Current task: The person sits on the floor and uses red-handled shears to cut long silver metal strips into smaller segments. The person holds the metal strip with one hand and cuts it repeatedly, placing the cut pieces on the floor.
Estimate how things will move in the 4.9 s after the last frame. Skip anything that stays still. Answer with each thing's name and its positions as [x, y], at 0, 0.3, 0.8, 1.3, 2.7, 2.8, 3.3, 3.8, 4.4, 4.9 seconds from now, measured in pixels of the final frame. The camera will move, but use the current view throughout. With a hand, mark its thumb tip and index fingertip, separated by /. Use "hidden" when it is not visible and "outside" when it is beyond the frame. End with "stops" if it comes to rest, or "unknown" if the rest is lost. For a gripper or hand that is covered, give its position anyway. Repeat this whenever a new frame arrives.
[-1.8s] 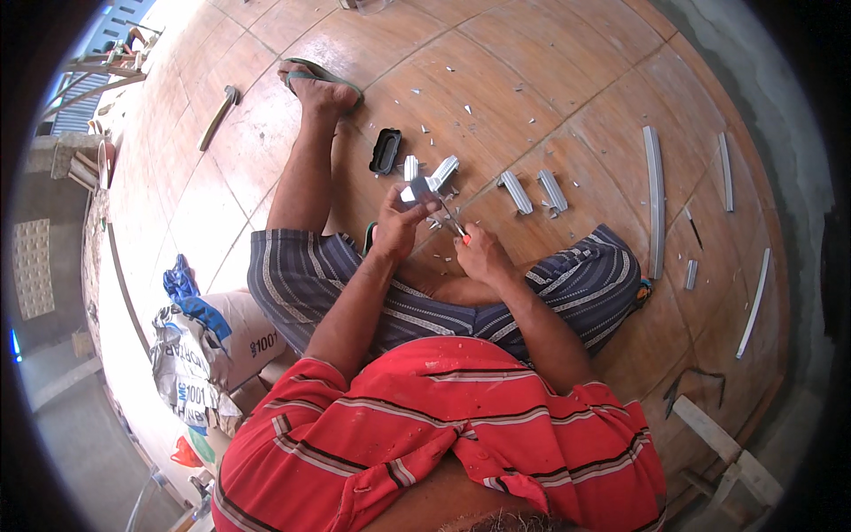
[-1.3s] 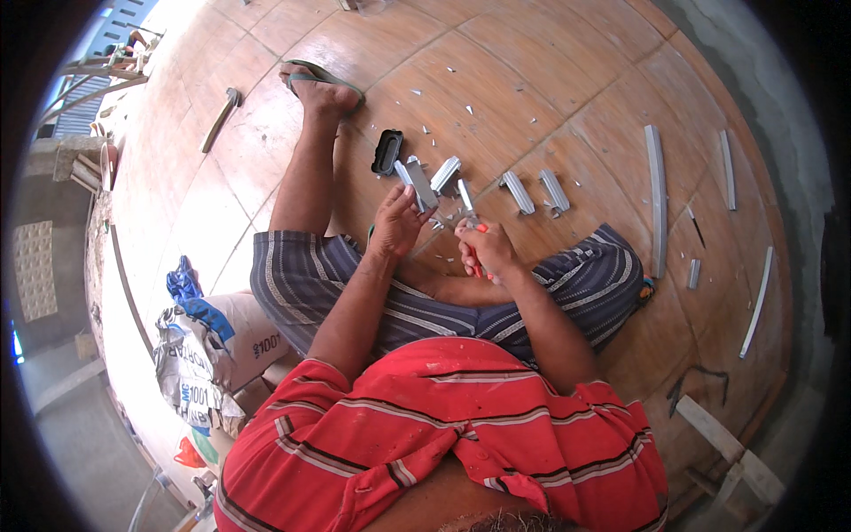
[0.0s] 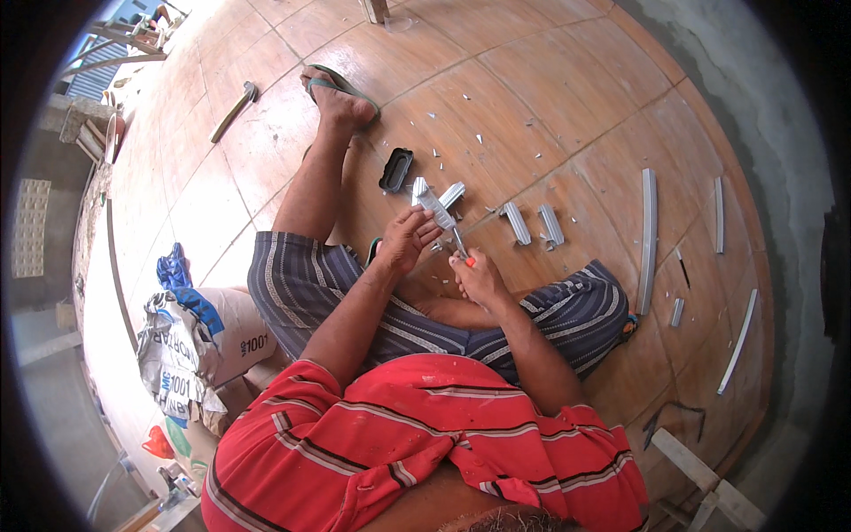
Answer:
right hand: [452, 259]/[457, 264] [453, 258]/[457, 262] [453, 262]/[457, 264] [455, 262]/[457, 266] [453, 263]/[456, 268] [453, 264]/[455, 268] [443, 278]/[440, 276] [442, 272]/[443, 275] stops

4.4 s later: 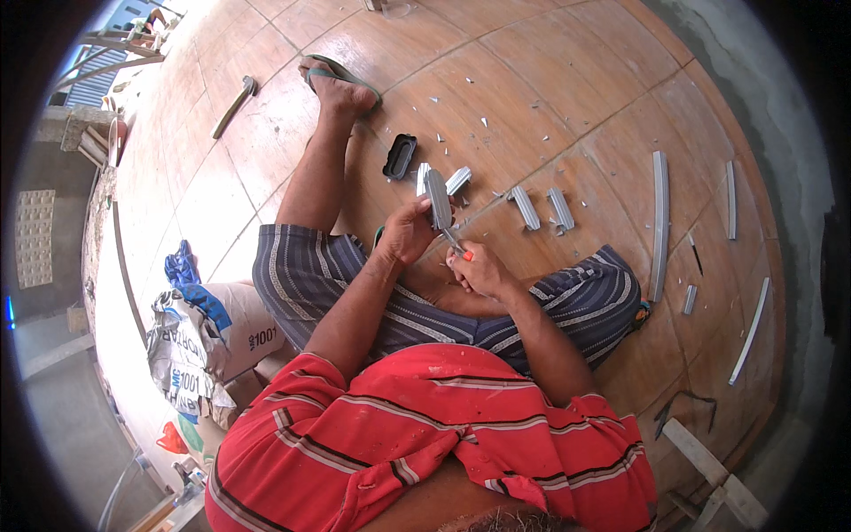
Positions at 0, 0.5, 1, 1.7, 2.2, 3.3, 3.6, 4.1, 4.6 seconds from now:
red-handled shears: [459, 247] [461, 247] [461, 247] [495, 222] [477, 247] [467, 249] [461, 243] [460, 240] [512, 220]
left hand: [426, 198]/[444, 191] [427, 199]/[444, 193] [428, 197]/[437, 185] [431, 201]/[428, 188] [429, 204]/[410, 182] [440, 220]/[435, 207] stops
right hand: [450, 258]/[451, 263] [452, 259]/[456, 261] [455, 262]/[456, 264] [480, 227]/[478, 231] [471, 256]/[475, 251] [464, 261]/[471, 256] [458, 262]/[467, 252] [454, 261]/[463, 257] [486, 229]/[496, 220]

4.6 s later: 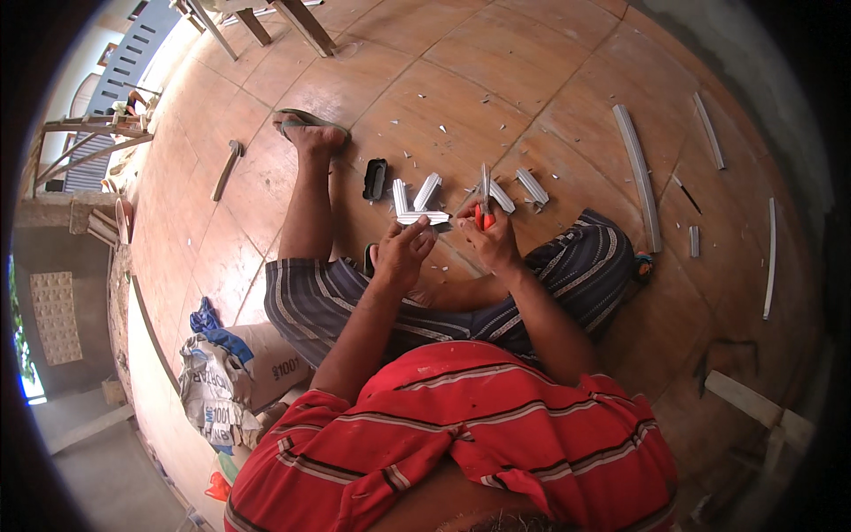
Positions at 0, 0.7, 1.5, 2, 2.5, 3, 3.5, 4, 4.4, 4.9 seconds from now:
red-handled shears: [484, 207] [469, 238] [464, 254] [502, 209] [465, 242] [452, 260] [483, 258] [477, 245] [455, 267] [475, 243]
short ribbed silver metal segment: [423, 218] [434, 233] [435, 277] [423, 231] [405, 224] [411, 229] [404, 230] [403, 237] [414, 234] [414, 224]
left hand: [419, 221]/[415, 217] [425, 230]/[431, 229] [431, 264]/[445, 256] [416, 233]/[417, 225] [392, 228]/[405, 219] [399, 233]/[407, 227] [391, 235]/[402, 227] [396, 240]/[398, 237] [395, 237]/[401, 230] [407, 227]/[409, 222]
right hand: [461, 222]/[469, 212] [455, 243]/[455, 222] [449, 287]/[441, 265] [479, 219]/[478, 205] [450, 257]/[455, 264] [445, 261]/[447, 270] [452, 262]/[450, 275] [462, 263]/[469, 279] [449, 283]/[451, 289] [456, 254]/[453, 242]

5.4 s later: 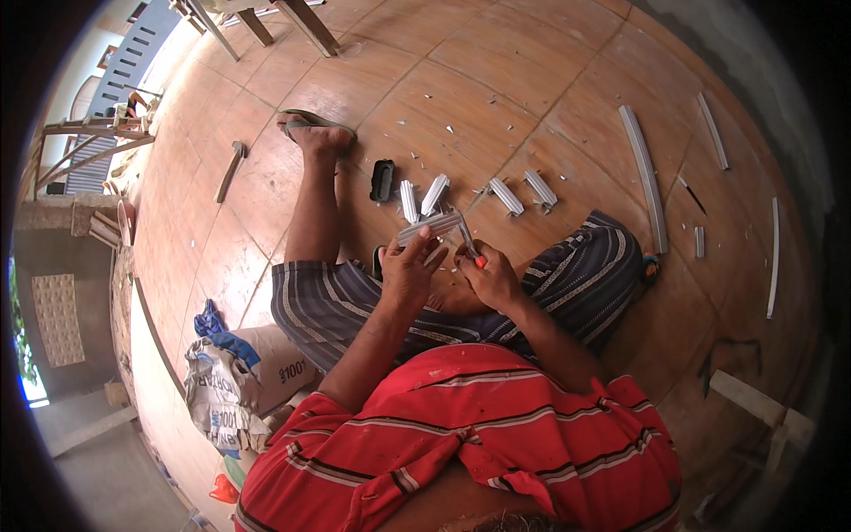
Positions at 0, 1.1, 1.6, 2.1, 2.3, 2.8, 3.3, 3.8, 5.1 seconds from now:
left hand: [421, 232]/[421, 229] [419, 233]/[422, 232] [419, 236]/[418, 235] [414, 228]/[415, 221] [416, 231]/[422, 228] [438, 243]/[431, 225] [438, 247]/[429, 227] [428, 239]/[430, 233] [423, 232]/[423, 242]
right hand: [460, 259]/[461, 257] [457, 257]/[458, 259] [456, 257]/[462, 263] [468, 245]/[462, 248] [464, 248]/[460, 247] [457, 256]/[456, 264] stops

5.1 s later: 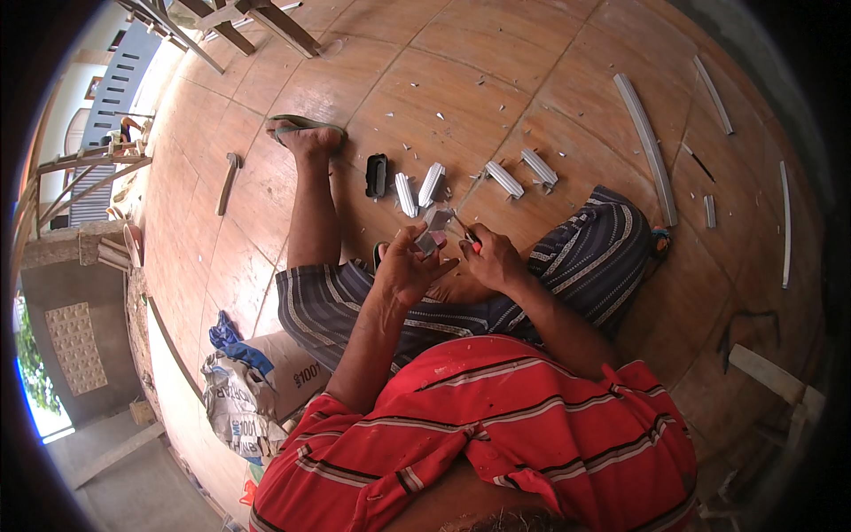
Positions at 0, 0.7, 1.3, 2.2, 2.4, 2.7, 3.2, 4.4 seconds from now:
red-handled shears: [469, 238] [491, 219] [498, 214] [646, 139] [680, 180] [661, 186] [633, 123] [491, 192]
short ribbed silver metal segment: [432, 230] [435, 220] [377, 200] [414, 181] [421, 176] [444, 201] [466, 203] [445, 231]
long wide silver metal strip: [652, 146] [652, 146] [652, 146] [652, 146] [652, 146] [647, 139] [587, 81] [423, 138]
left hand: [420, 226]/[422, 236] [434, 236]/[433, 232] [380, 201]/[386, 202] [423, 188]/[414, 189] [426, 186]/[418, 187] [446, 214]/[437, 210] [469, 216]/[464, 209] [444, 219]/[461, 214]
right hand: [463, 244]/[471, 238] [474, 226]/[476, 225] [477, 226]/[482, 222] [635, 160]/[649, 152] [673, 192]/[682, 186] [660, 198]/[666, 194] [613, 138]/[609, 136] [468, 222]/[464, 197]

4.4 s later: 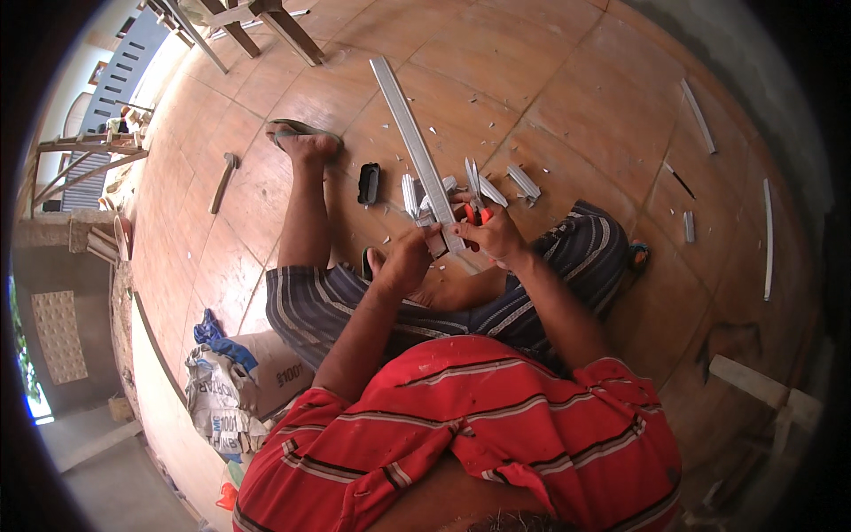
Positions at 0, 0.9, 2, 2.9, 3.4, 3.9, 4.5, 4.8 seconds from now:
red-handled shears: [477, 202] [473, 207] [464, 209] [466, 218] [457, 234] [455, 234] [455, 229] [480, 205]
short ribbed silver metal segment: [432, 238] [433, 238] [425, 231] [411, 221] hidden hidden hidden [410, 200]
long wide silver metal strip: [416, 149] [417, 150] [416, 158] [419, 150] [463, 160] [472, 169] [473, 159] [480, 150]
left hand: [431, 227]/[448, 223] [437, 217]/[449, 214] [436, 217]/[444, 219] [430, 221]/[429, 219] [417, 231]/[407, 227] [421, 226]/[412, 222] [426, 220]/[416, 210] [426, 208]/[413, 210]
right hand: [454, 229]/[452, 206] [452, 229]/[452, 204] [446, 230]/[449, 206] [454, 227]/[463, 221] [453, 241]/[468, 243] [450, 243]/[466, 244] [452, 237]/[465, 239] [474, 212]/[486, 222]

